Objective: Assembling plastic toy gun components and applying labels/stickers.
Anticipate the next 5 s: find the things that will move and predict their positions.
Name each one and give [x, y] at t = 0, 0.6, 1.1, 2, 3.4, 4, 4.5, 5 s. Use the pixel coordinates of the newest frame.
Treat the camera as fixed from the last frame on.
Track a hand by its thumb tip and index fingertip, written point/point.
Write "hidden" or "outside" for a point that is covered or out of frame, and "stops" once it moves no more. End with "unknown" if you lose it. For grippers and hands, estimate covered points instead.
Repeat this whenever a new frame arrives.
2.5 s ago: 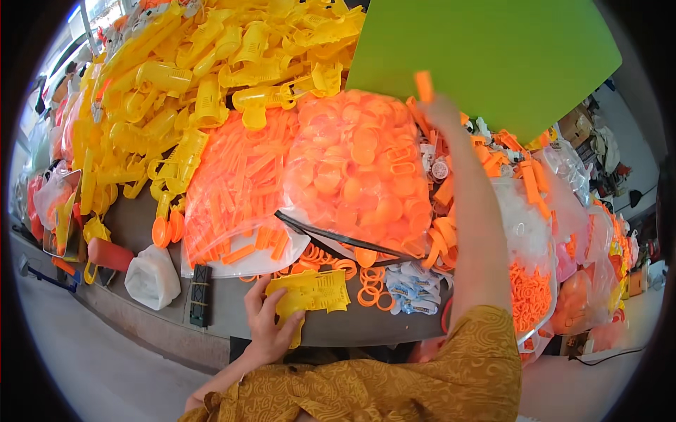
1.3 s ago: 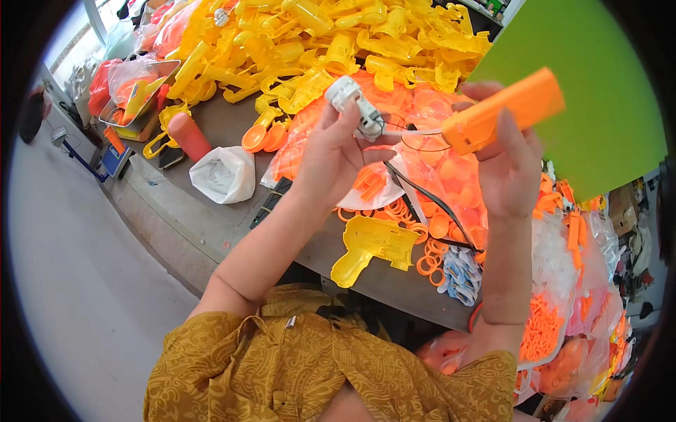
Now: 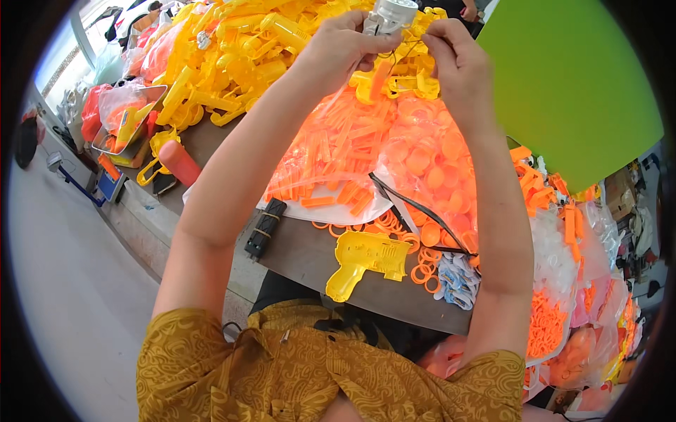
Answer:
orange battery compartment: [377, 80] [356, 197] [342, 205] [342, 205] [342, 205] [342, 205] [351, 211] [339, 257]
white motor mechanism with tube: [389, 17] [411, 149] [392, 235] [390, 236] [387, 249] [405, 248] stops
left hand: [400, 41]/[389, 38] [399, 161]/[406, 137] [381, 247]/[381, 223] [387, 254]/[365, 246] [374, 257]/[375, 239] [371, 281]/[373, 259] [339, 205]/[356, 195] [348, 267]/[363, 232]
right hand: [427, 40]/[427, 43] [403, 180]/[401, 173] [385, 258]/[385, 257] [390, 265]/[394, 272] [373, 282]/[377, 264] [410, 254]/[419, 237] [420, 252]/[420, 236] [417, 252]/[417, 239]

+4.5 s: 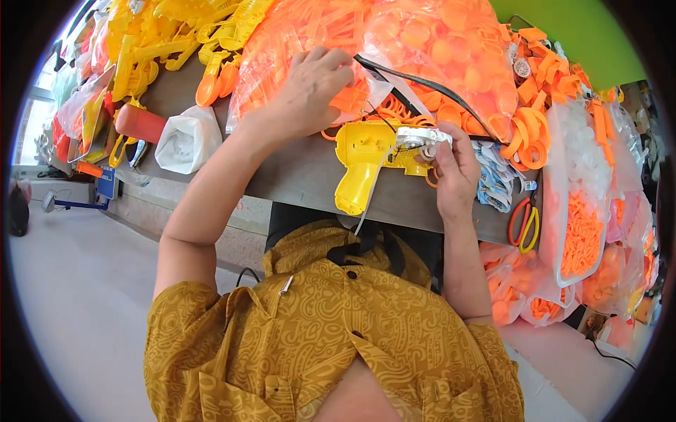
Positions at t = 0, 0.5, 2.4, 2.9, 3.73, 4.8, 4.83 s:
orange battery compartment: [346, 103] [342, 159] [353, 177] [358, 179] [353, 156] [342, 207] [342, 207]
white motor mechanism with tube: [421, 139] [418, 138] [416, 140] [415, 140] [409, 140] [395, 133] [395, 133]
left hand: [331, 100]/[348, 83] [355, 170]/[365, 123] [375, 145]/[372, 125] [378, 142]/[368, 131] [358, 171]/[359, 137] [375, 149]/[370, 142] [374, 149]/[370, 142]
right hand: [442, 142]/[439, 123] [439, 141]/[436, 126] [436, 146]/[431, 129] [437, 145]/[430, 128] [431, 145]/[425, 129] [395, 143]/[392, 128] [394, 143]/[391, 128]

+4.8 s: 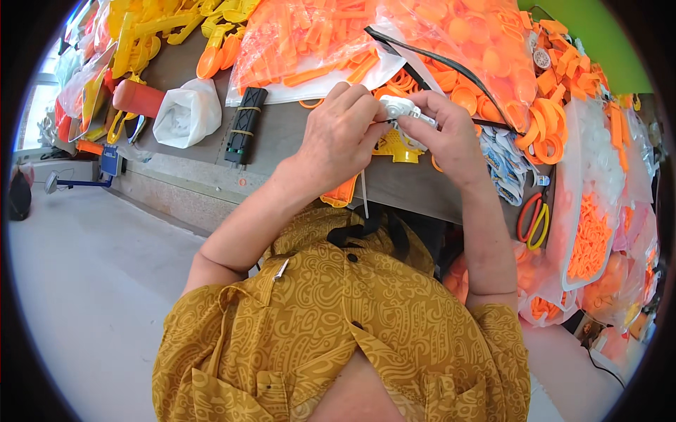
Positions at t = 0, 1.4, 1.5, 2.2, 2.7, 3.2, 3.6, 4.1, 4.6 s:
yellow toy gun shell half: [393, 146] [393, 146] [382, 162] [379, 114] [372, 109] [365, 113] [383, 132] [362, 132] [362, 132]
orange battery compartment: [342, 188] [342, 188] [342, 188] [334, 152] [331, 154] [323, 157] [340, 172] [338, 155] [338, 155]
white motor mechanism with tube: [402, 111] [394, 138] [389, 138] [366, 88] [359, 80] [357, 81] [394, 99] [392, 116] [392, 116]
left hand: [379, 127]/[375, 119] [368, 136]/[390, 108] [362, 132]/[386, 106] [351, 109]/[359, 72] [342, 107]/[354, 61] [340, 109]/[354, 65] [371, 120]/[387, 82] [350, 119]/[354, 86] [345, 147]/[360, 118]
right hand: [401, 122]/[399, 105] [398, 179]/[401, 117] [396, 180]/[400, 112] [377, 129]/[399, 59] [366, 123]/[393, 53] [346, 130]/[402, 59] [386, 141]/[418, 83] [411, 161]/[434, 126] [377, 215]/[391, 213]

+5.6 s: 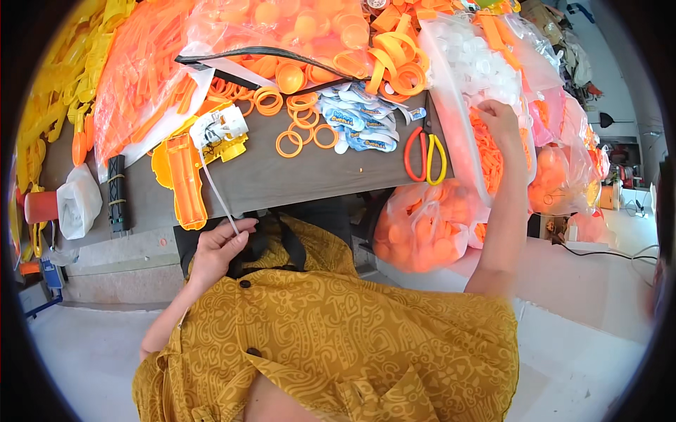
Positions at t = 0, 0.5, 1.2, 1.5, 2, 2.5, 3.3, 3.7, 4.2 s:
red and yellow handled scissors: [427, 148] [427, 148] [436, 161] [330, 243] [301, 249] [303, 248] [395, 196] [455, 145] [431, 138]
short clear tube offcut: hidden hidden hidden hidden hidden hidden [213, 249] [70, 222] hidden
left hand: [245, 236]/[251, 221] [241, 237]/[244, 218] [256, 240]/[260, 221] [260, 244]/[266, 216] [264, 242]/[271, 216] [266, 242]/[273, 217] [219, 257]/[207, 233] [71, 221]/[68, 216] [119, 222]/[117, 210]
right hand: [480, 115]/[479, 109] [485, 100]/[489, 88] [436, 179]/[444, 158] [339, 260]/[330, 217] [303, 273]/[295, 242] [302, 271]/[298, 243] [377, 205]/[376, 177] [451, 142]/[457, 134] [432, 137]/[441, 123]

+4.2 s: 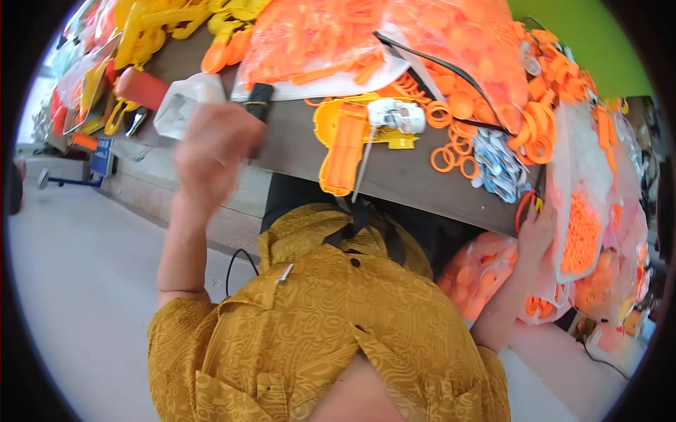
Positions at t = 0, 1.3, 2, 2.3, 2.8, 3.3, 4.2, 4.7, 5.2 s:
clear plastic bottle cap: hidden hidden [432, 152] [428, 155] [421, 163] [415, 164] [408, 184] [408, 171] [405, 150]
left hand: [244, 148]/[253, 135] [415, 167]/[414, 159] [406, 156]/[404, 150] [405, 155]/[405, 150] [400, 159]/[403, 150] [399, 158]/[405, 155] [409, 189]/[421, 166] [409, 176]/[421, 157] [399, 161]/[415, 137]
right hand: [532, 202]/[542, 193] [562, 167]/[559, 160] [444, 159]/[432, 129] [425, 169]/[433, 133] [422, 178]/[432, 143] [412, 180]/[433, 149] [421, 185]/[416, 176] [439, 184]/[439, 181] [428, 149]/[418, 152]

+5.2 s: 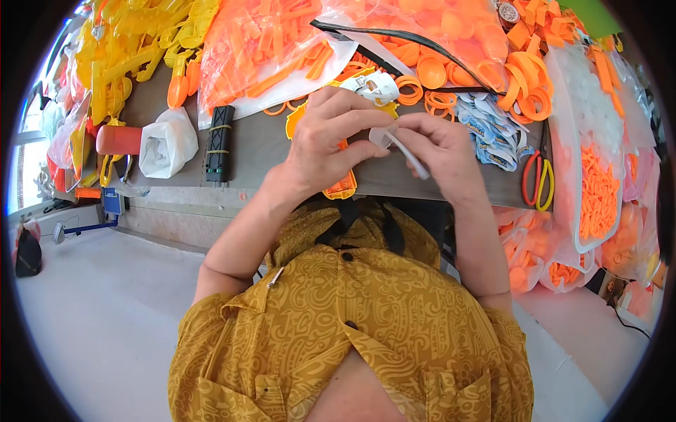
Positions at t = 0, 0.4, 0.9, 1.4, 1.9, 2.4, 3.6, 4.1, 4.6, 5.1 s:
yellow toy gun shell half: [336, 118] [336, 118] [339, 128] [339, 130] [335, 135] [338, 150] [348, 123] stops
orange battery compartment: [338, 174] [338, 174] [317, 179] [315, 180] [307, 173] [323, 183] [337, 153] stops
white motor mechanism with tube: [372, 89] [372, 89] [367, 99] [365, 101] [366, 97] [360, 124] [375, 101] stops
clear plastic bottle cap: [381, 135] [379, 120] [367, 127] [367, 128] [362, 119] [376, 149] [390, 126] stops
small orange trigger piece: hidden hidden hidden hidden hidden hidden hidden hidden [593, 142] [360, 191]
left hand: [375, 149]/[385, 122] [376, 135]/[386, 114] [361, 133]/[374, 120] [357, 132]/[365, 117] [354, 123]/[356, 107] [337, 143]/[340, 118] [334, 157]/[321, 110] [341, 146]/[330, 101] [334, 168]/[323, 127] [346, 197]/[345, 188]
right hand: [405, 130]/[396, 135] [406, 123]/[405, 114] [395, 136]/[384, 124] [390, 146]/[376, 124] [380, 156]/[376, 118] [406, 160]/[405, 128] [506, 121]/[510, 106] [572, 166]/[572, 167] [594, 141]/[593, 133] [383, 190]/[372, 173]

